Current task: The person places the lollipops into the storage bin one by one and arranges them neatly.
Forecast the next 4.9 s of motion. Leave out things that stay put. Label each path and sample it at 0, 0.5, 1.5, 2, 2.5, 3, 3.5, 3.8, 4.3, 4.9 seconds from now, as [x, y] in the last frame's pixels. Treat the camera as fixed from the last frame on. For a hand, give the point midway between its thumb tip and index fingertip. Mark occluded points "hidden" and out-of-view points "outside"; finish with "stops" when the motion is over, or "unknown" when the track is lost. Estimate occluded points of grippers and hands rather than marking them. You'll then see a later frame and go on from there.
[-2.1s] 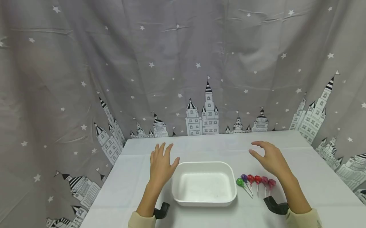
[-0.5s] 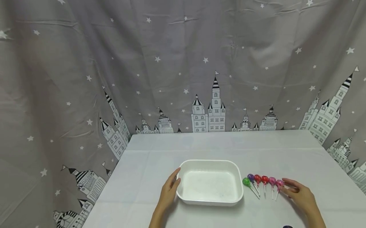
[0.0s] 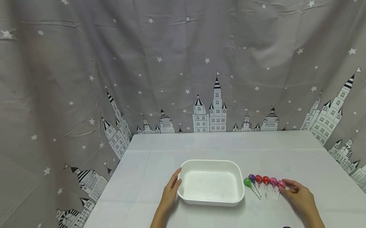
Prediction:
pink lollipop: [281, 186] [281, 187] [286, 187] [287, 187] [286, 185] [284, 182] [268, 175] [260, 167] [236, 158] [204, 161]
right hand: [274, 183] [274, 183] [280, 183] [281, 181] [279, 180] [275, 179] [260, 170] [251, 162] [229, 154] [197, 158]

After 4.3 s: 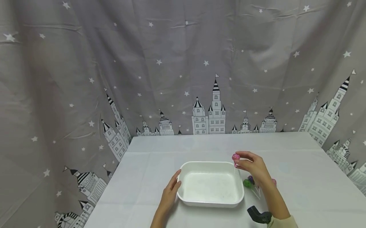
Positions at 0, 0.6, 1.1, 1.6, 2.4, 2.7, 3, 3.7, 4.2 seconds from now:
pink lollipop: [236, 160] [204, 162] [192, 170] [188, 177] [186, 181] stops
right hand: [228, 155] [197, 160] [185, 167] [181, 175] [180, 178] [180, 179] [180, 178] [182, 175] [187, 172]

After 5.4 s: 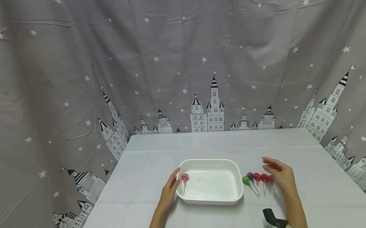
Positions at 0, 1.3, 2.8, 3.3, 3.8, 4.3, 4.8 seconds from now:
pink lollipop: [271, 181] [272, 180] [253, 161] [225, 157] [204, 161] [192, 168] [191, 172]
right hand: [256, 161] [263, 177] [243, 158] [217, 154] [195, 159] [184, 166] [183, 171]

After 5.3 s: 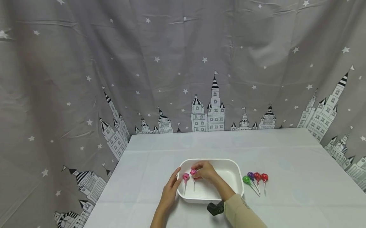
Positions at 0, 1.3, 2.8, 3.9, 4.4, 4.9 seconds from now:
right hand: [185, 173] [185, 175] [249, 156] [255, 175] [256, 177] [258, 177]

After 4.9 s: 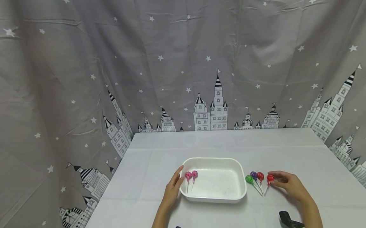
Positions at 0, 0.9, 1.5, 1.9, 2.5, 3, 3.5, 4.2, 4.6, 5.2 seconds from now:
red lollipop: [270, 180] [254, 162] [221, 161] [207, 165] [201, 172] [201, 175] stops
right hand: [260, 177] [245, 160] [213, 159] [200, 163] [194, 170] [194, 173] [193, 174] [193, 173] [193, 173] [197, 167]

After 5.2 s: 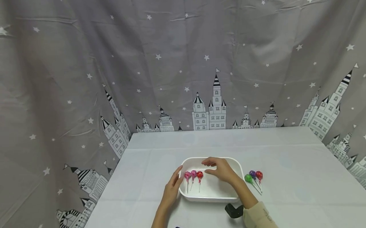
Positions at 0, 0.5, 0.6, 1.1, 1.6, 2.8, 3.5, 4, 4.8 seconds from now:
red lollipop: [260, 176] [260, 176] [260, 176] [260, 176] [260, 176] [260, 176] [262, 175] [260, 170] [230, 158]
right hand: [197, 167] [217, 154] [224, 152] [249, 157] [254, 168] [251, 173] [253, 172] [251, 166] [221, 156]

